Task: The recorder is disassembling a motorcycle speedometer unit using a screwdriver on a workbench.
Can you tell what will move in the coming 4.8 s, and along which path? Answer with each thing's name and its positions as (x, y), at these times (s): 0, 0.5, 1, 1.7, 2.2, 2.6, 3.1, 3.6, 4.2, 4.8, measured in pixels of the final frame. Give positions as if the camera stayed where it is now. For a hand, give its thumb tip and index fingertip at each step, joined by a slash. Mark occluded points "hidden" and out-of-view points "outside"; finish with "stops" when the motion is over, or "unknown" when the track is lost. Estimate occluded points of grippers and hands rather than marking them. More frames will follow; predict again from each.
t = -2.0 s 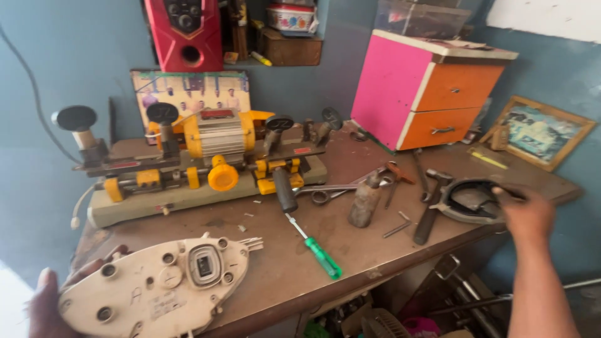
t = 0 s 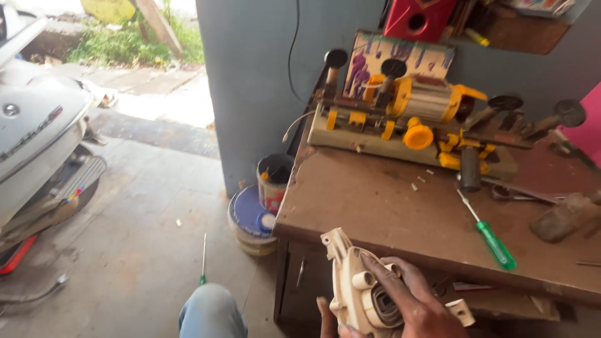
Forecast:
cream speedometer unit: (368, 293) (402, 303) (386, 323) (373, 334) (375, 336) outside outside outside stops
right hand: (351, 324)/(372, 251) (425, 324)/(429, 291) outside (419, 332)/(409, 307) (430, 323)/(414, 332) outside/(416, 325) outside/(395, 321) outside/(398, 330) outside/(397, 331) outside/(398, 330)

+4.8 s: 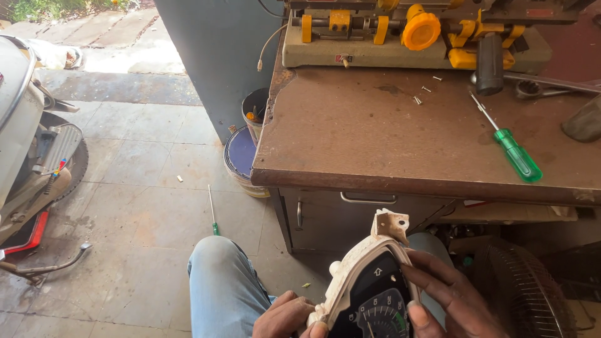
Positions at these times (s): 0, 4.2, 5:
cream speedometer unit: (372, 300) (332, 171) (329, 128)
green-handled screwdriver: (505, 139) (505, 139) (487, 200)
left hand: (328, 314)/(316, 315) (250, 151)/(331, 125) (285, 86)/(323, 87)

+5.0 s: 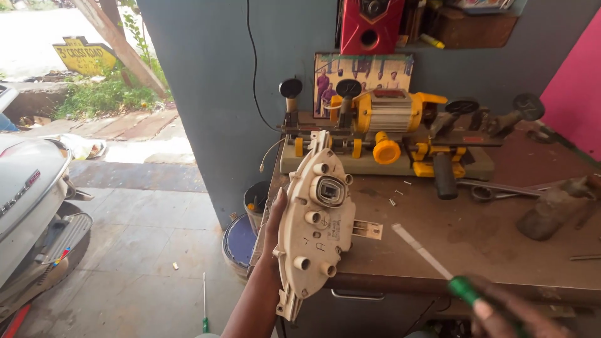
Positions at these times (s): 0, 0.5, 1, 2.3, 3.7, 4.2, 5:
green-handled screwdriver: (460, 286) (377, 283) (378, 287) (376, 279) (341, 233) (347, 226) (345, 228)
left hand: (281, 193)/(311, 191) (282, 197)/(311, 194) (284, 202)/(313, 199) (283, 210)/(316, 201) (274, 196)/(299, 184) stops
right hand: (486, 301)/(482, 288) (391, 302)/(389, 279) (392, 305)/(389, 284) (379, 275)/(381, 285) (372, 262)/(349, 235) (374, 253)/(355, 224) (371, 250)/(358, 203)

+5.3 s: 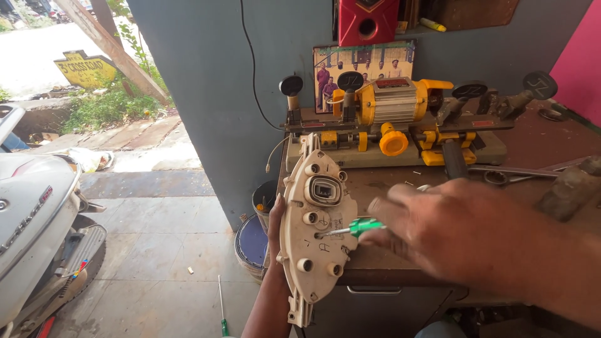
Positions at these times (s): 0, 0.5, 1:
right hand: (382, 253)/(372, 213) (410, 251)/(366, 226) (389, 267)/(368, 230)

